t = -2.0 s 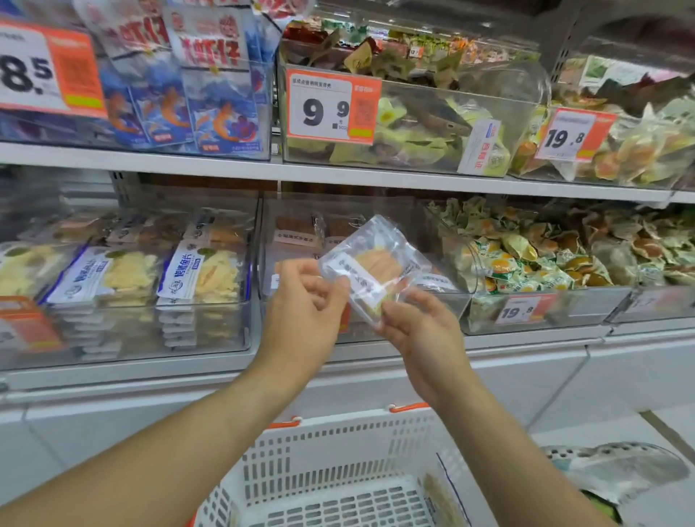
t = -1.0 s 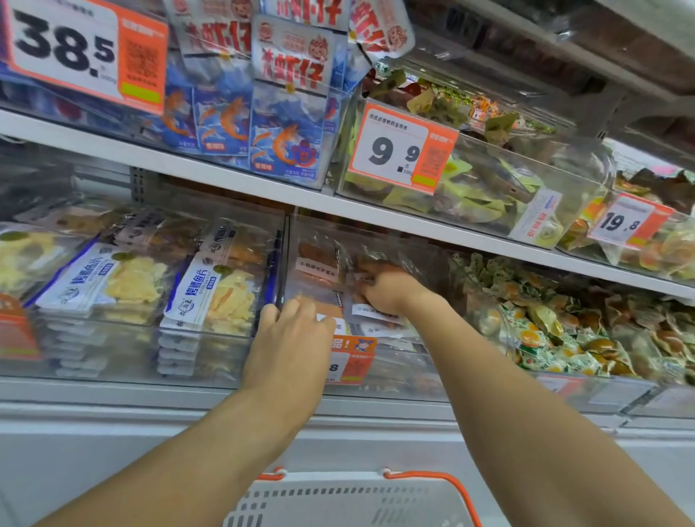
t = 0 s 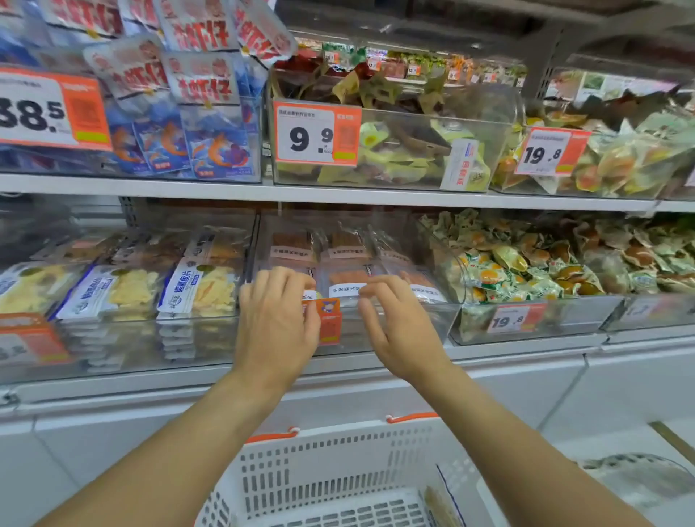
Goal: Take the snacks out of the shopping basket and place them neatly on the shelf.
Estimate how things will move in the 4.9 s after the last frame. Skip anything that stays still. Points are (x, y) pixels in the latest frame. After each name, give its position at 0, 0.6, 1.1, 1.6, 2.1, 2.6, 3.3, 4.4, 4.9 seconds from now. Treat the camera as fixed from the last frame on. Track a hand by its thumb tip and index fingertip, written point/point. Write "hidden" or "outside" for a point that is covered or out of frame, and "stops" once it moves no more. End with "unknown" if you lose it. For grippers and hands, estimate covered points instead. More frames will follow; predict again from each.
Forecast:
clear packet of orange snack with white label: hidden outside outside outside (345, 519) (353, 341) (291, 284) stops
blue and white packet of grilled fish slices: (443, 502) (443, 502) (443, 502) (443, 502) (443, 502) (443, 502) (443, 502) (443, 502) (406, 523)
left hand: (313, 302)/(311, 287) outside outside outside (337, 505)/(324, 509) (341, 357)/(346, 345) (285, 312)/(261, 259) (363, 446)/(364, 457) outside
right hand: (366, 298)/(363, 297) outside outside outside (369, 505)/(360, 476) (369, 365)/(390, 332) (307, 279)/(321, 257) (417, 471)/(418, 448) outside/(448, 490)

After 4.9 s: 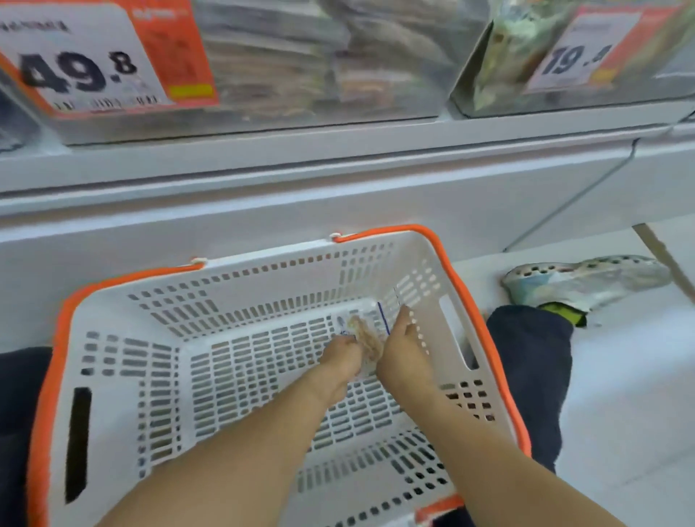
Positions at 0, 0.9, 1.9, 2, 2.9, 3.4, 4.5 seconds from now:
blue and white packet of grilled fish slices: (366, 334) (297, 348) hidden hidden outside outside outside
left hand: (357, 358)/(362, 354) (293, 351)/(279, 355) unknown
right hand: (389, 350)/(415, 303) (312, 366)/(331, 352) unknown

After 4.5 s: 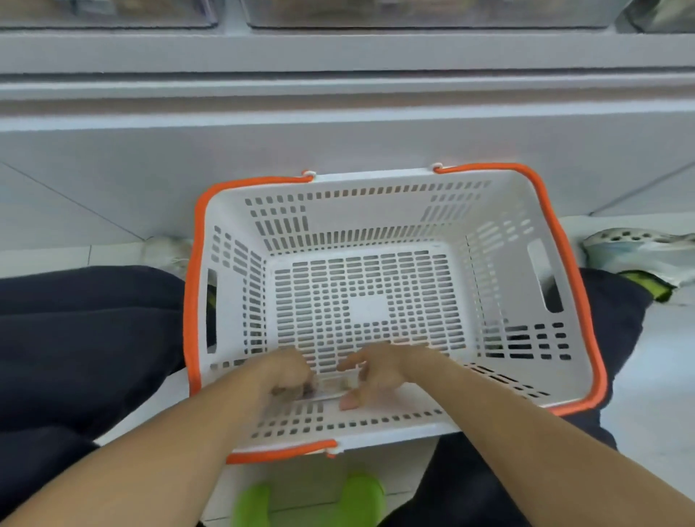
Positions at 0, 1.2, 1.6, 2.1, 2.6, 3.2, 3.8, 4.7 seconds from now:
blue and white packet of grilled fish slices: (326, 386) (199, 84) hidden hidden outside outside outside outside
left hand: (310, 380)/(306, 382) (134, 102)/(153, 125) outside unknown
right hand: (336, 405)/(335, 365) (285, 44)/(325, 36) outside outside outside outside outside outside

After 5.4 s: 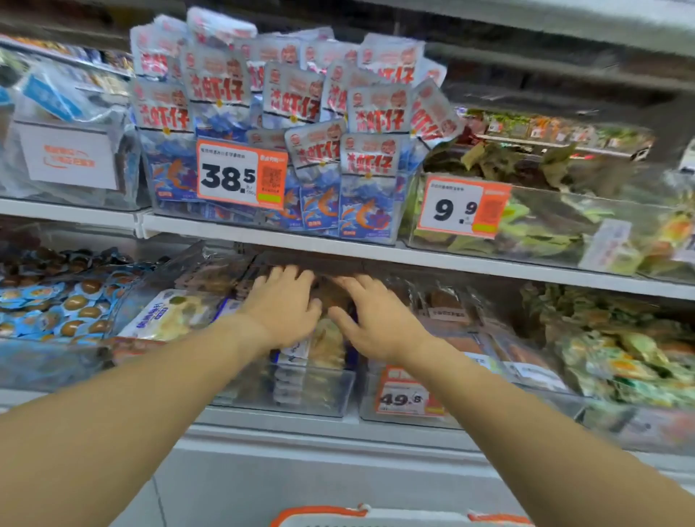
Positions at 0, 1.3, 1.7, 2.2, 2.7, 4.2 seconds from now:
left hand: (319, 298)/(311, 281) (450, 312)/(434, 291) (452, 319)/(434, 293) (458, 319)/(438, 292) (456, 320)/(436, 291) (441, 319)/(432, 299)
right hand: (331, 309)/(336, 280) (441, 318)/(436, 292) (454, 320)/(459, 302) (447, 317)/(452, 294) (447, 322)/(452, 298) (444, 332)/(446, 313)

